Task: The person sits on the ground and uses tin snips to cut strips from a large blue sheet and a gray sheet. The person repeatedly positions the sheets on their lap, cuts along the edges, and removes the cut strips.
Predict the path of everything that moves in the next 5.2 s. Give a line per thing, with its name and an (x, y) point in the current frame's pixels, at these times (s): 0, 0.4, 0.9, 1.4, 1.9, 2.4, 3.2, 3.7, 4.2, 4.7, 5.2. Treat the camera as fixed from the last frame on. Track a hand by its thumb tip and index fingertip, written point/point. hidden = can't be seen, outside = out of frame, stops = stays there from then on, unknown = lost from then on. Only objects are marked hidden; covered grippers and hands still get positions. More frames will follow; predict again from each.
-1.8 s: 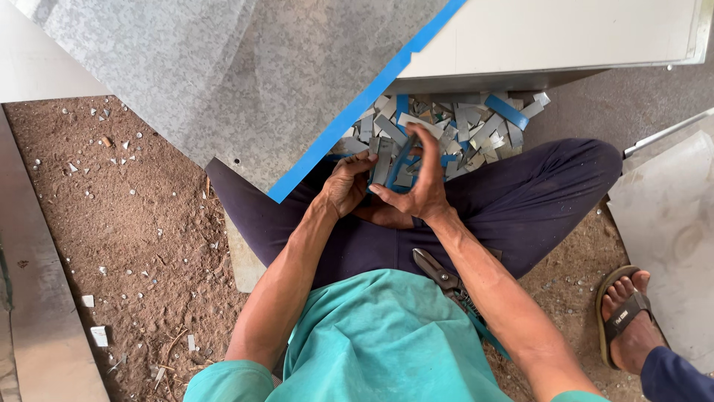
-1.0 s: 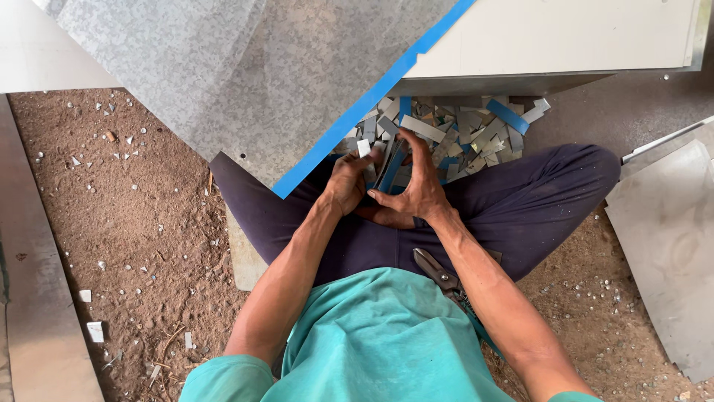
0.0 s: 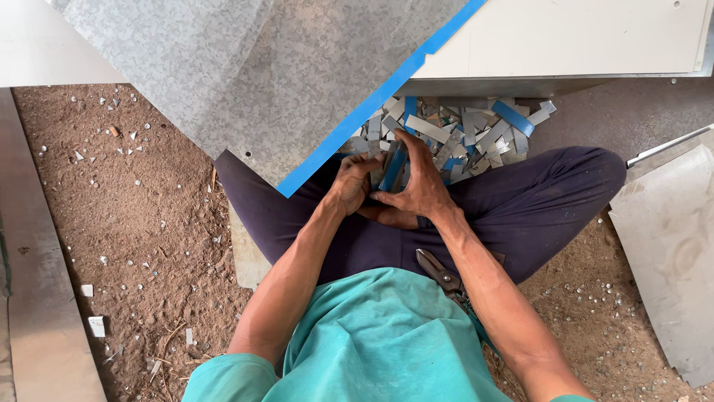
large gray metal sheet with blue edge: (263, 63) (263, 63) (263, 63) (263, 63) (263, 63) (263, 63) (243, 145) (290, 110) (285, 127) (316, 136) (376, 113)
tin snips with teal handles: (457, 291) (457, 291) (457, 291) (457, 291) (457, 291) (457, 291) (414, 246) (307, 180) (315, 171) (408, 189) (475, 204)
bunch of blue and gray cut strips: (392, 166) (395, 166) (400, 168) (399, 170) (406, 173) (391, 162) hidden hidden hidden hidden hidden
left hand: (385, 156)/(389, 154) (389, 159)/(392, 161) (376, 148)/(393, 150) (394, 158)/(401, 156) (400, 168)/(403, 164) (382, 155)/(375, 136) (229, 176)/(237, 185) (229, 178)/(239, 174) (225, 178)/(231, 169) (310, 150)/(315, 161) (470, 152)/(470, 162)
right hand: (374, 201)/(397, 133) (376, 202)/(409, 129) (378, 195)/(414, 130) (382, 197)/(403, 132) (385, 203)/(411, 135) (379, 192)/(400, 129) (447, 282)/(441, 275) (365, 212)/(348, 205) (363, 189)/(361, 189) (439, 238)/(421, 235) (445, 257)/(435, 227)

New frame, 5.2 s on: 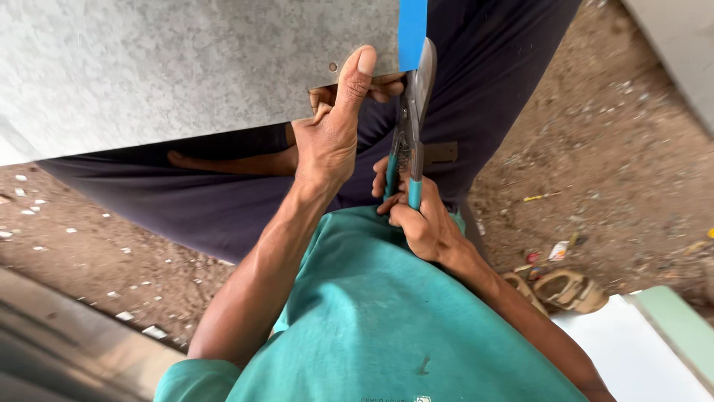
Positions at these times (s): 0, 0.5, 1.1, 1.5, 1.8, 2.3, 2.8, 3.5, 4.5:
large gray metal sheet with blue edge: (201, 61) (208, 74) (219, 85) (210, 153) (219, 153) outside outside hidden outside
tin snips with teal handles: (411, 132) (410, 128) (396, 124) (340, 173) (273, 203) (275, 237) (273, 328) outside outside
left hand: (369, 66)/(383, 63) (364, 79)/(371, 66) (373, 89)/(376, 72) (258, 168)/(262, 182) (216, 194)/(220, 205) (189, 205)/(189, 208) (241, 165)/(240, 164) (47, 275)/(70, 200) (234, 184)/(261, 184)
right hand: (398, 213)/(375, 172) (402, 211)/(381, 172) (387, 192)/(377, 185) (412, 196)/(409, 187) (371, 200)/(365, 189) (389, 207)/(380, 195) (290, 159)/(308, 137) (334, 117)/(334, 105) (192, 330)/(192, 316)

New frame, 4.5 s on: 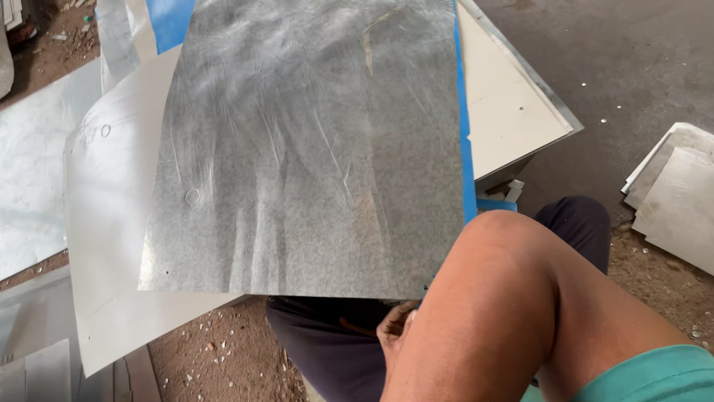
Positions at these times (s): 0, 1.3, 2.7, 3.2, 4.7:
large gray metal sheet with blue edge: (312, 140) (290, 167) (382, 188) (492, 183) (407, 239)
small dark metal template plate: (524, 301) (524, 301) (524, 301) hidden (552, 307)
left hand: (392, 295)/(404, 303) (245, 284)/(258, 293) (271, 314)/(272, 302) (340, 242)/(358, 233) (474, 252)/(526, 224)
right hand: (379, 353)/(375, 355) (434, 379)/(426, 386) (507, 283)/(487, 280) (529, 345)/(524, 348) (551, 301)/(553, 293)

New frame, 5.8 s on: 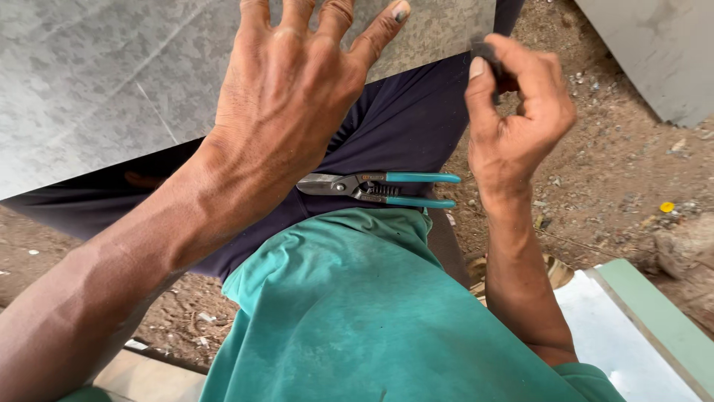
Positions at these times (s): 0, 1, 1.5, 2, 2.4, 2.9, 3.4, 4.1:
large gray metal sheet with blue edge: (178, 67) (301, 98) (120, 241) (73, 249) (73, 249) (83, 237) (126, 202) (51, 155)
tin snips with teal handles: (374, 188) (394, 173) (416, 152) (317, 171) (267, 192) (252, 177) (290, 158) (305, 156)
small dark metal template plate: (486, 58) (428, 68) stops
left hand: (314, 67)/(391, 4) (302, 100)/(325, 118) (180, 258)/(175, 237) outside (105, 325)/(106, 320) (141, 248)/(154, 226) (153, 219)/(157, 210) (192, 123)/(206, 102)
right hand: (486, 62)/(495, 36) (440, 207)/(439, 177) (441, 209)/(450, 198) (372, 223)/(355, 219) (332, 237)/(313, 205) (315, 215)/(298, 195) (345, 195)/(345, 190) (291, 247)/(271, 203)

